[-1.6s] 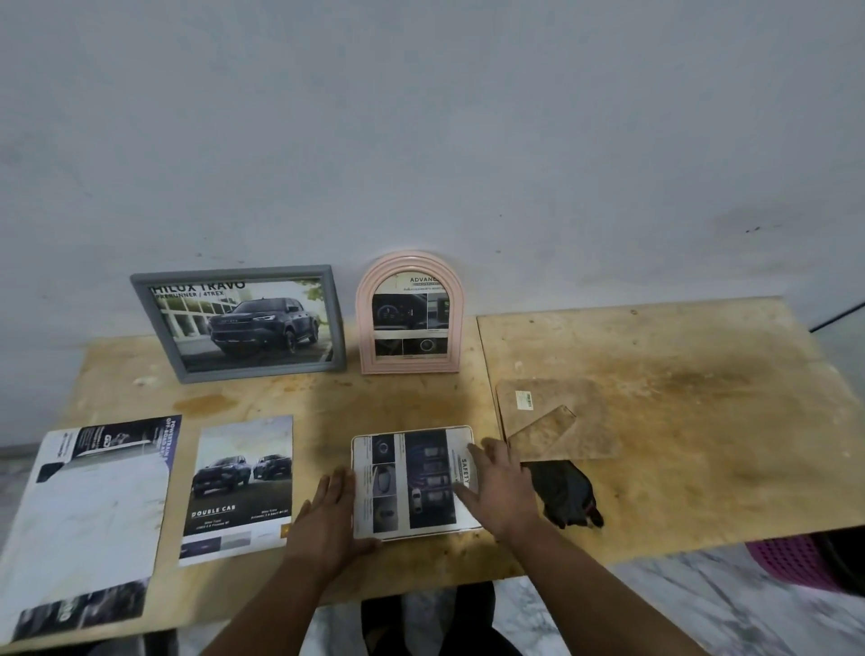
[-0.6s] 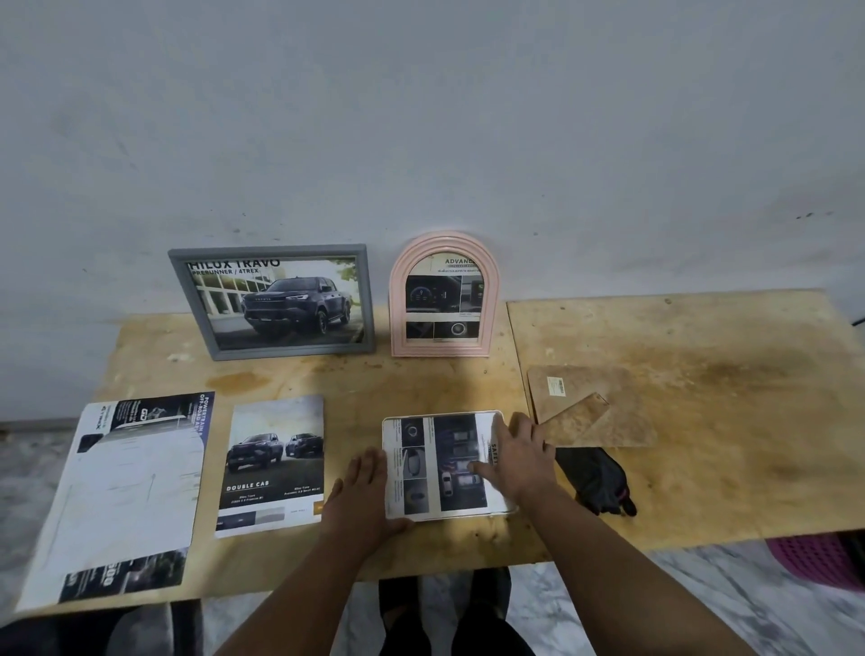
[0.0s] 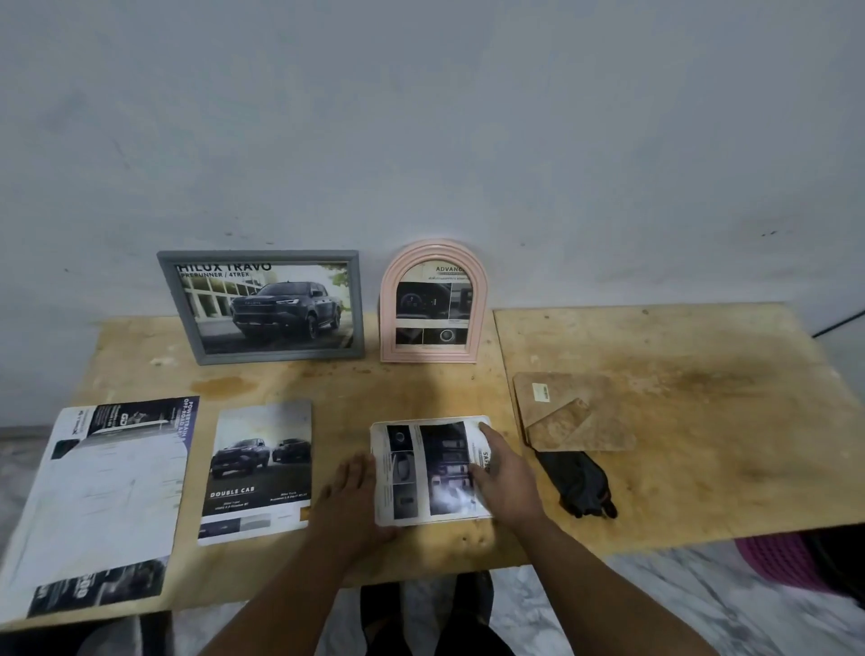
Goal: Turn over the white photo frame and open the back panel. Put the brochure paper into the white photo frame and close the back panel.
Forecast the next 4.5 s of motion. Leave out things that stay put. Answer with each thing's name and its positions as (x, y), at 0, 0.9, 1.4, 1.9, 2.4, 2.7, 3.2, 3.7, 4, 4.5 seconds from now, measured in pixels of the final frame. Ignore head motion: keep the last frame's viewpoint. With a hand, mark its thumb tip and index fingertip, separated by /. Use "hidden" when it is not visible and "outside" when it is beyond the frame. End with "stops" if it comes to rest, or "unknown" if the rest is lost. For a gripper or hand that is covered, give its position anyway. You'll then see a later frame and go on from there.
white Safety brochure page: (432, 471) (276, 464) (129, 516) (121, 512) (115, 519) stops
Double Cab car brochure page: (258, 471) (258, 471) (258, 471) (251, 481) (298, 463) (417, 449) (435, 470) stops
left hand: (403, 523)/(365, 451) (189, 526)/(182, 502) (85, 610)/(73, 602) (155, 571)/(131, 558) (228, 532)/(217, 514) (336, 507)/(337, 494) (385, 516)/(381, 484) (391, 514)/(376, 471) (393, 510)/(377, 467) (411, 516)/(385, 476)
right hand: (470, 469)/(478, 425) (316, 449)/(328, 405) (152, 454)/(128, 441) (260, 471)/(257, 408) (341, 425)/(332, 419) (468, 439)/(463, 429) (487, 474)/(491, 462) (476, 488)/(485, 457) (491, 465)/(498, 435) (586, 401)/(625, 410)

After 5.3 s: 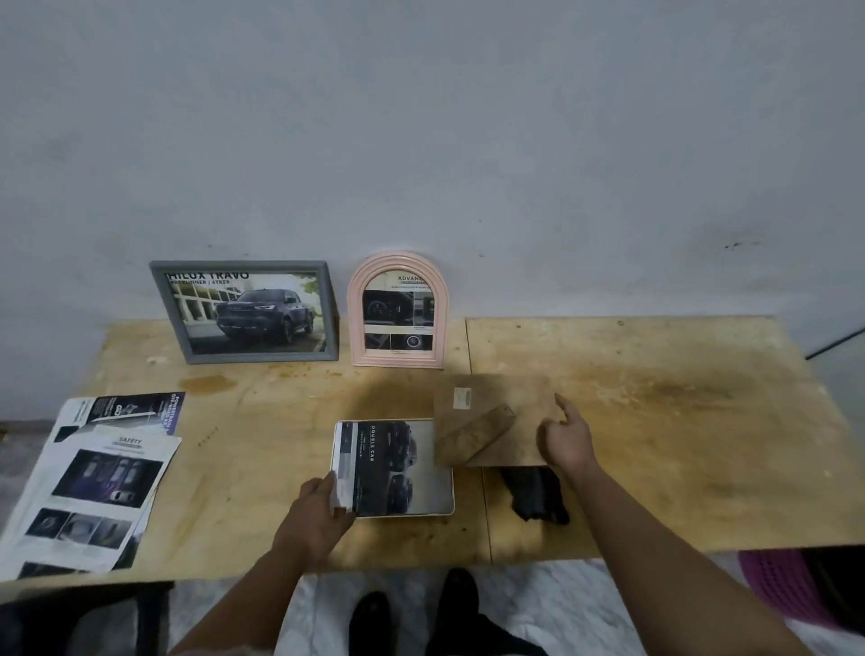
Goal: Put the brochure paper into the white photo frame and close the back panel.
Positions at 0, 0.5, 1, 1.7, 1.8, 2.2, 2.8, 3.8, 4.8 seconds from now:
brown back panel with stand: (495, 421) (405, 461) (397, 466) (403, 469) (402, 470) (399, 472) (396, 474) (397, 470) (396, 466)
Double Cab car brochure page: (392, 468) (337, 461) hidden hidden hidden hidden hidden hidden hidden
left hand: (350, 514)/(332, 480) (342, 511)/(335, 509) (335, 513)/(336, 489) (353, 491)/(341, 444) (354, 491)/(342, 440) (355, 487)/(351, 443) (357, 489)/(352, 441) (358, 481)/(348, 444) (355, 500)/(344, 453)
right hand: (549, 426)/(555, 400) (442, 460)/(457, 433) (412, 480)/(451, 439) (410, 483)/(439, 432) (410, 482)/(441, 430) (410, 478)/(443, 435) (397, 468)/(432, 426) (434, 500)/(434, 447) (432, 463)/(438, 442)

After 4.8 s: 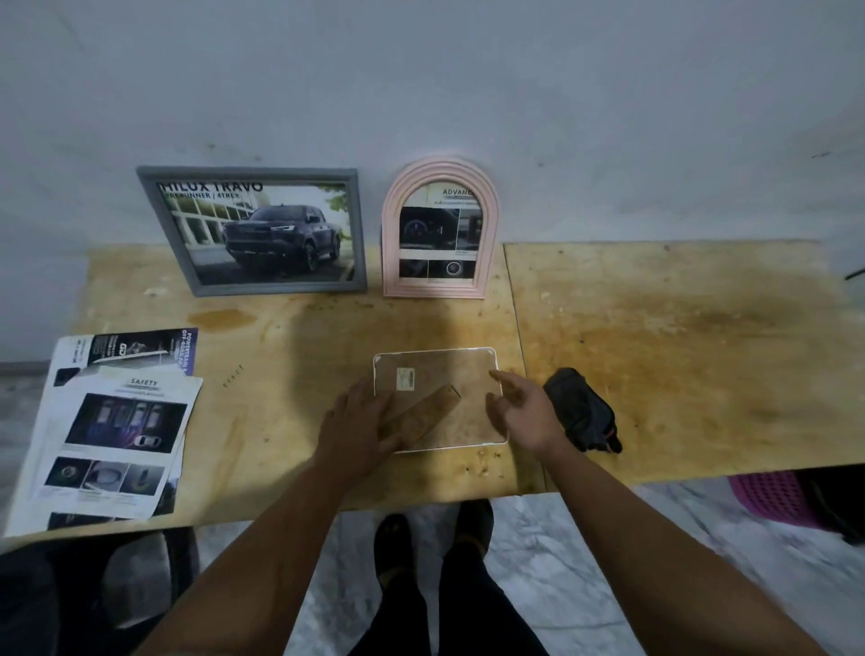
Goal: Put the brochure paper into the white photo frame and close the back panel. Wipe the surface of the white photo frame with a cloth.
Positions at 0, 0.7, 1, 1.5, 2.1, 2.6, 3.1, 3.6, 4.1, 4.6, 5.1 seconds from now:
white photo frame: (438, 400) (452, 375) (436, 356) (424, 382) (428, 384) (432, 384) (427, 384) stops
brown back panel with stand: (438, 400) (449, 368) hidden hidden hidden hidden hidden hidden hidden hidden hidden
Double Cab car brochure page: hidden hidden (440, 357) (428, 381) (434, 384) (439, 384) (430, 382) (419, 384) stops
black cloth: (582, 410) (582, 410) (582, 410) (576, 405) (588, 372) (555, 373) (488, 382) (401, 335) (398, 360) (397, 380) (392, 341)
left hand: (407, 437)/(386, 389) (399, 413)/(398, 393) (396, 369)/(403, 384) (388, 428)/(389, 437) (417, 432)/(390, 420) (418, 449)/(390, 434) (417, 423)/(379, 389) (422, 443)/(377, 383) stops
right hand: (489, 398)/(490, 375) (531, 361)/(512, 366) (597, 361)/(584, 355) (569, 398)/(594, 387) (588, 365)/(560, 364) (544, 365)/(525, 369) (495, 382)/(485, 384) (400, 345)/(404, 323) (405, 377)/(405, 356) (416, 401)/(398, 374) (398, 355)/(401, 346)

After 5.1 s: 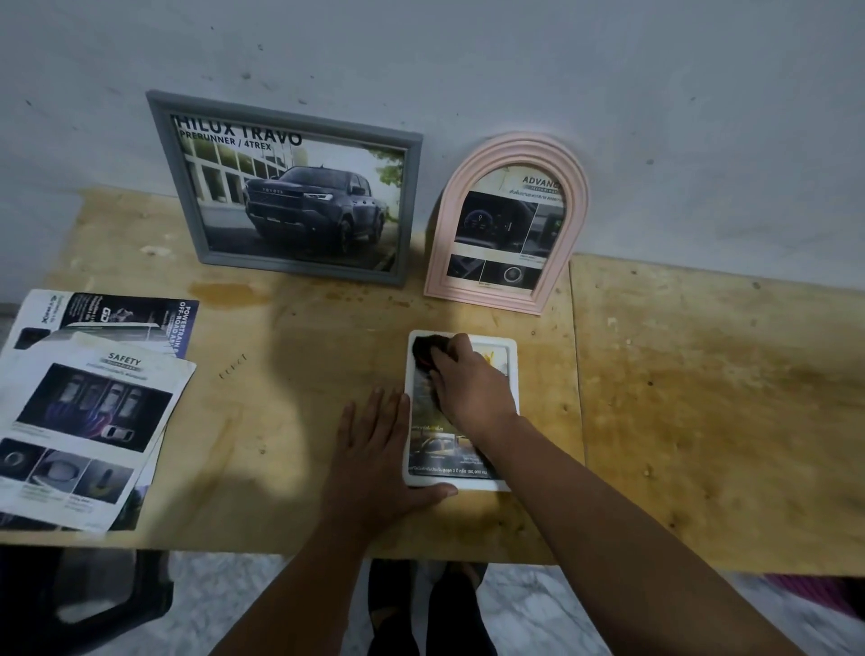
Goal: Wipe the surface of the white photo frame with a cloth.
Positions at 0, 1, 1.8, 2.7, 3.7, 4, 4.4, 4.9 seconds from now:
black cloth: (431, 354) (457, 361) (443, 353) (483, 356) (475, 366) (481, 404) (487, 359) (492, 384)
right hand: (436, 371)/(439, 360) (464, 369)/(461, 359) (447, 368)/(451, 361) (489, 367)/(491, 359) (475, 395)/(489, 361) (499, 442)/(491, 392) (487, 400)/(501, 364) (501, 395)/(506, 390)

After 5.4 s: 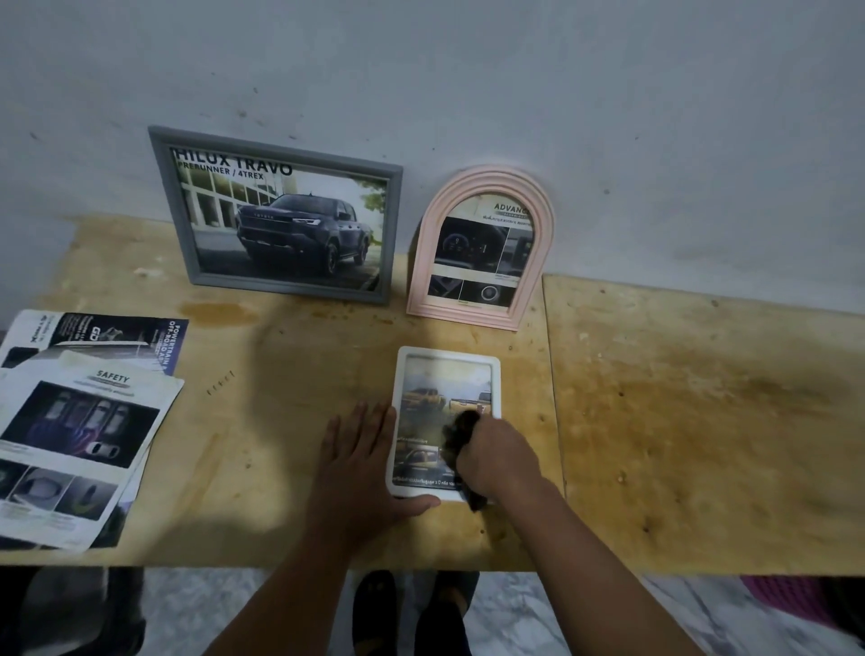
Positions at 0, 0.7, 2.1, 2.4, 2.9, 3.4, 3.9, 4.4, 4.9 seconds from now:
black cloth: (462, 442) (466, 457) (423, 374) (404, 452) (426, 391) (442, 383) (455, 481) (604, 465) (597, 437)
left hand: (435, 503)/(389, 414) (431, 507)/(389, 417) (432, 500)/(384, 415) (427, 491)/(385, 420) (432, 497)/(387, 413) (431, 496)/(387, 414) (432, 503)/(381, 415) (428, 532)/(377, 452) (442, 530)/(387, 460)
right hand: (466, 449)/(475, 444) (484, 487)/(481, 460) (442, 405)/(438, 379) (422, 479)/(409, 449) (430, 402)/(429, 393) (454, 409)/(451, 378) (459, 482)/(448, 455) (612, 449)/(595, 444) (630, 457)/(633, 454)

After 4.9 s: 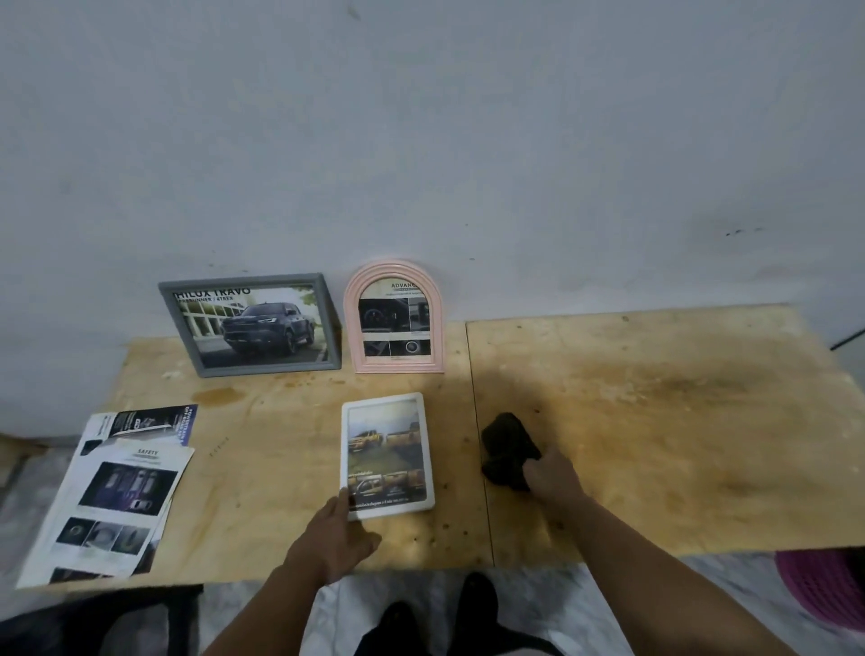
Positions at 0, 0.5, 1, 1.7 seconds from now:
white photo frame: (387, 456) (387, 458) (389, 458) (507, 336)
Double Cab car brochure page: (387, 456) (387, 458) (390, 458) (507, 337)
left hand: (378, 541)/(345, 492) (356, 481)/(344, 473) (354, 464)/(358, 476) (502, 333)/(477, 333)
right hand: (527, 463)/(540, 461) (444, 443)/(449, 432) (401, 456)/(412, 444) (539, 340)/(550, 330)

